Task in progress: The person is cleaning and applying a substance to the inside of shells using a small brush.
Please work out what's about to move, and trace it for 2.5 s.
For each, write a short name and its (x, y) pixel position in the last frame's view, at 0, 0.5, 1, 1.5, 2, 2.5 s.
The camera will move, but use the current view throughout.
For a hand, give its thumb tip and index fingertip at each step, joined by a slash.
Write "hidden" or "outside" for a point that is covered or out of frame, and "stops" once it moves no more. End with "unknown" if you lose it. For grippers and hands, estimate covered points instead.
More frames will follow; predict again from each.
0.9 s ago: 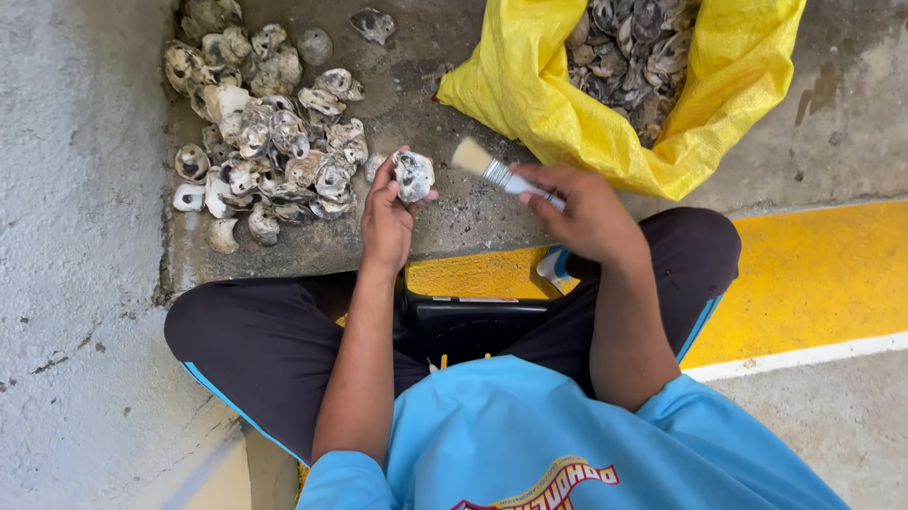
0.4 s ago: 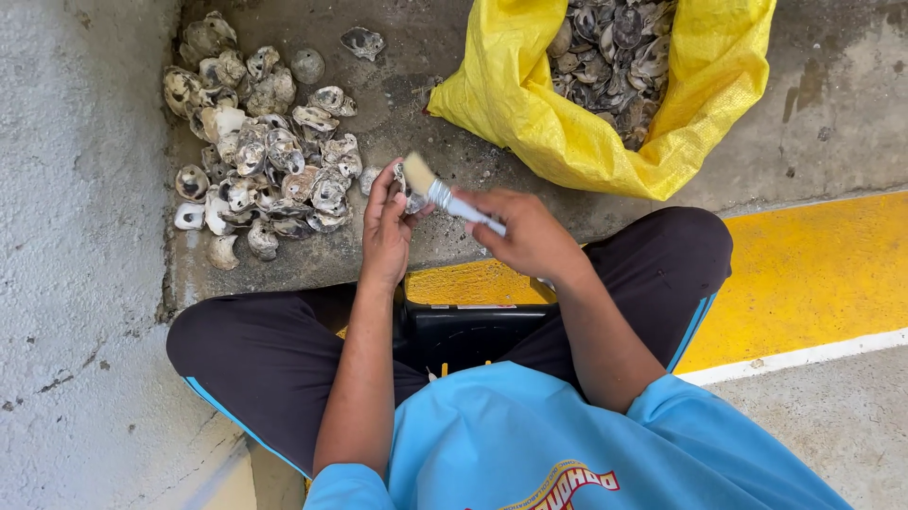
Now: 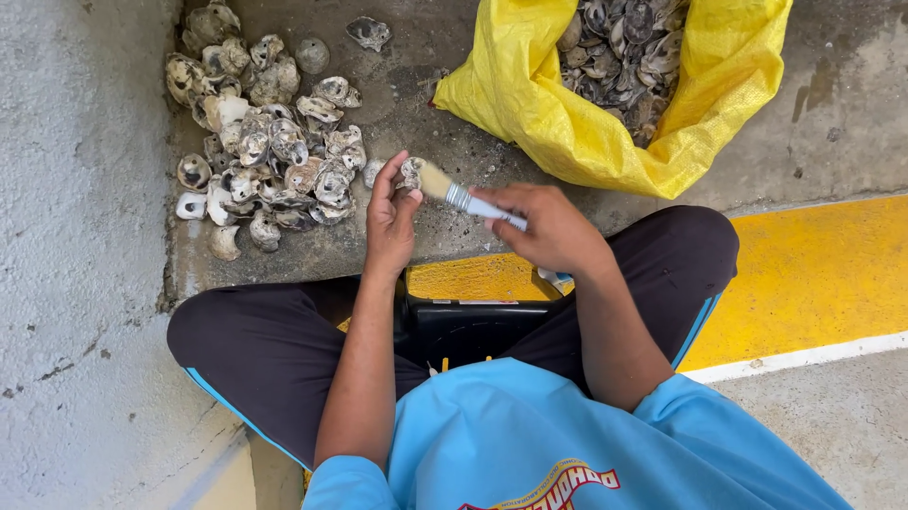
small white-handled brush: (465, 200) (519, 180) (512, 200) (511, 197) (510, 194) (502, 204)
white oyster shell with dark spots: (410, 177) (364, 186) (335, 169) (306, 153) (277, 136) (277, 136)
small pale shell: (373, 173) (373, 173) (372, 165) (370, 156) (348, 133) hidden
small round grey shell: hidden (411, 186) (411, 186) (411, 186) (411, 186) (359, 150)
left hand: (420, 192)/(407, 153) (360, 182)/(355, 154) (406, 212)/(411, 171) (393, 181)/(384, 158) (382, 176)/(368, 139) (363, 166)/(349, 148)
right hand: (486, 230)/(464, 195) (542, 208)/(527, 172) (535, 227)/(516, 191) (532, 225)/(513, 189) (532, 225)/(514, 188) (527, 231)/(506, 197)

